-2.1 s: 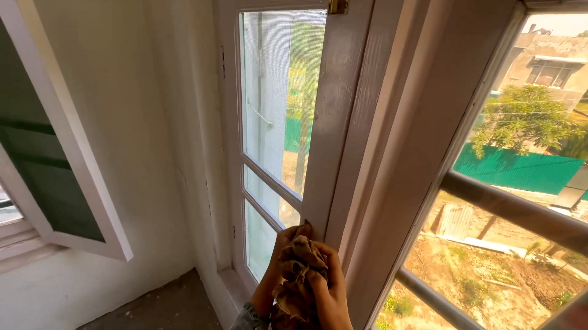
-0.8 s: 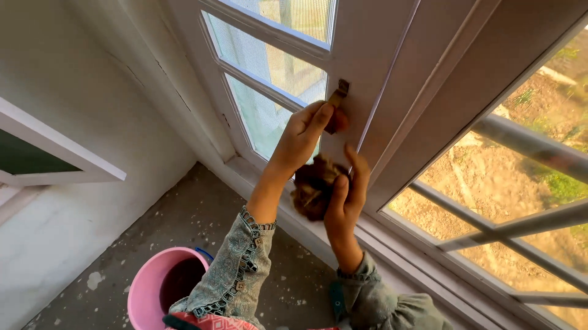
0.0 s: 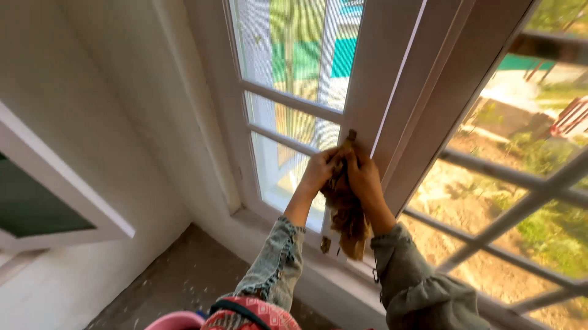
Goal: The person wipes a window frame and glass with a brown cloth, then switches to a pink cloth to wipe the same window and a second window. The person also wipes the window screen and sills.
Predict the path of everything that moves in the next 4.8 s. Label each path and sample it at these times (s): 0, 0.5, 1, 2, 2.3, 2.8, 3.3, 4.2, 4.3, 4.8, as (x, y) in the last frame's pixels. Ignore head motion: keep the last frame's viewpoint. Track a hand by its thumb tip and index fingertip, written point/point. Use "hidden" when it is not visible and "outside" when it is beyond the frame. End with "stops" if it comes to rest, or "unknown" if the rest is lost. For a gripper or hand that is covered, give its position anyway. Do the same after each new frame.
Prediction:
brown cloth: (345, 206) (300, 237) outside (102, 65) outside outside (197, 52) (61, 59) outside (171, 174)
white-framed green mesh screen panel: (294, 105) (285, 125) (149, 115) (90, 99) (91, 102) (107, 101) (98, 79) (87, 73) (91, 76) (94, 71)
left hand: (348, 155)/(347, 152) (303, 187)/(309, 175) (109, 223)/(154, 200) outside/(2, 224) outside/(12, 232) outside/(30, 224) outside outside outside/(5, 217) outside/(17, 222)
right hand: (348, 150)/(346, 154) (304, 178)/(306, 170) (127, 302)/(137, 266) outside outside outside outside outside outside (136, 160)/(105, 148)

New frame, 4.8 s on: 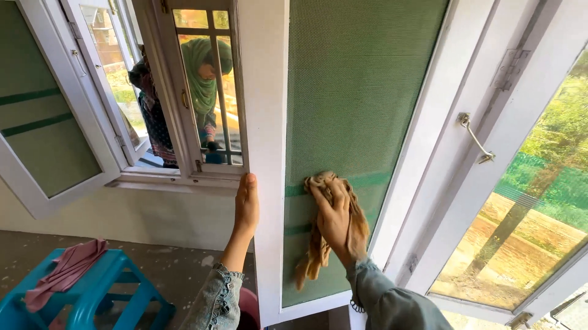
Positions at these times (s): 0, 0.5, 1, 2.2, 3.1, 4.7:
brown cloth: (331, 220) (327, 78) (423, 108) (284, 250) (338, 214) (352, 125)
white-framed green mesh screen panel: (345, 138) (346, 158) (345, 149) (334, 157) (322, 161) (322, 194)
left hand: (250, 178)/(260, 185) (257, 182)/(266, 191) (249, 188)/(261, 184) (236, 175)/(239, 177) (254, 193)/(255, 198) (269, 220)/(272, 217)
right hand: (322, 197)/(314, 180) (280, 4)/outside (461, 38)/outside (270, 232)/(259, 217) (337, 198)/(345, 180) (285, 102)/(285, 94)

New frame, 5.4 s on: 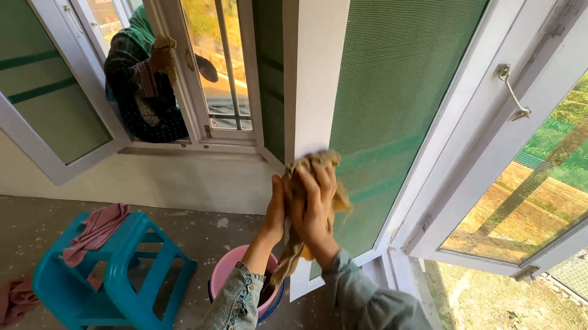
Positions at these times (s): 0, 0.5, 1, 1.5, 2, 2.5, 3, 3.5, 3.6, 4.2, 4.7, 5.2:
brown cloth: (312, 202) (335, 209) (353, 214) (346, 138) (333, 234) (336, 195) (320, 250) (298, 221) (309, 215) (312, 258) (337, 258) (364, 244)
white-framed green mesh screen panel: (386, 110) (377, 140) (373, 120) (357, 118) (336, 135) (325, 139) (312, 141) (314, 140) (314, 139) (316, 138) (327, 134) (361, 109)
left hand: (273, 178)/(296, 175) (279, 186)/(295, 176) (277, 177)/(281, 171) (279, 182)/(277, 172) (271, 185)/(266, 178) (268, 193)/(267, 194) (258, 199)/(257, 195) (262, 193)/(263, 195) (262, 192)/(264, 196) (265, 184)/(264, 185) (266, 175)/(254, 178) (365, 200)/(352, 202)

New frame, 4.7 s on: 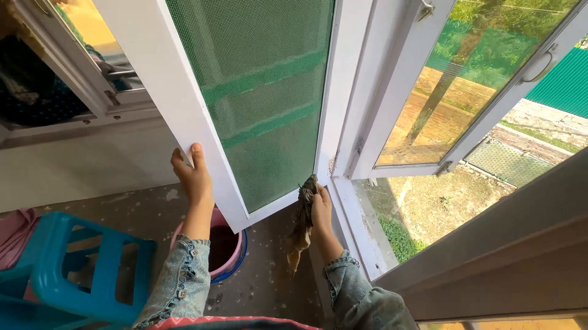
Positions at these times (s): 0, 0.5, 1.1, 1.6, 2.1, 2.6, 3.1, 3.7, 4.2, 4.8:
brown cloth: (304, 220) (331, 204) (348, 185) (347, 191) (347, 196) (352, 190) (352, 200) (356, 207) (366, 204) (347, 231)
white-framed green mesh screen panel: (262, 78) outside stops
white-framed glass window panel: (455, 78) (455, 78) (455, 78) (455, 78) (455, 78) (455, 78) (540, 41) (561, 48) (536, 79) (539, 113)
metal window hook: (424, 6) (424, 6) outside outside outside outside (414, 7) stops
left hand: (199, 146)/(187, 153) (324, 155)/(309, 158) (353, 147)/(341, 143) (358, 148)/(353, 150) (360, 148)/(341, 145) (360, 150)/(358, 151) (356, 159)/(358, 162) (361, 166)/(364, 168) (382, 162)/(358, 161) (357, 196)/(359, 200)
right hand: (313, 201)/(310, 184) (334, 159)/(324, 144) (445, 4)/(422, 1) outside (476, 4)/(468, 12) (449, 9)/(454, 12) (479, 22)/(442, 34) (467, 31)/(457, 33) (515, 109)/(549, 115) (567, 199)/outside

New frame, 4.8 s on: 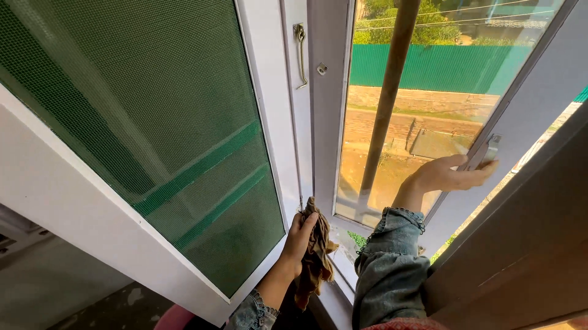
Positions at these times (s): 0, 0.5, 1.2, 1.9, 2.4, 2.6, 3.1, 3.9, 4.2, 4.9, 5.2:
brown cloth: (316, 252) (309, 261) (274, 306) outside outside outside outside outside outside outside outside
white-framed glass window panel: (423, 105) (397, 130) (346, 200) outside stops
left hand: (313, 216)/(317, 219) (308, 218)/(303, 222) (276, 265)/(277, 268) (197, 317)/(200, 310) outside outside outside outside outside outside outside
right hand: (464, 164)/(498, 161) (409, 196)/(454, 200) (405, 223)/(435, 214) (235, 324)/(241, 295) outside outside outside outside outside outside outside

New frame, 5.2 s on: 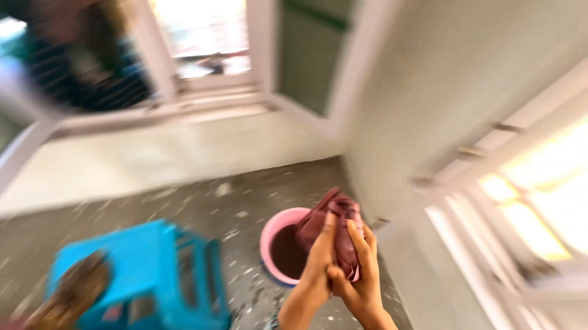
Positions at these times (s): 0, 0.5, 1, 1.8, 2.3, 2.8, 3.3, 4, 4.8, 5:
pink cloth: (335, 229) outside hidden hidden hidden hidden hidden hidden outside hidden
left hand: (330, 220)/(351, 223) outside outside outside outside outside outside outside outside outside
right hand: (333, 267)/(349, 225) outside unknown

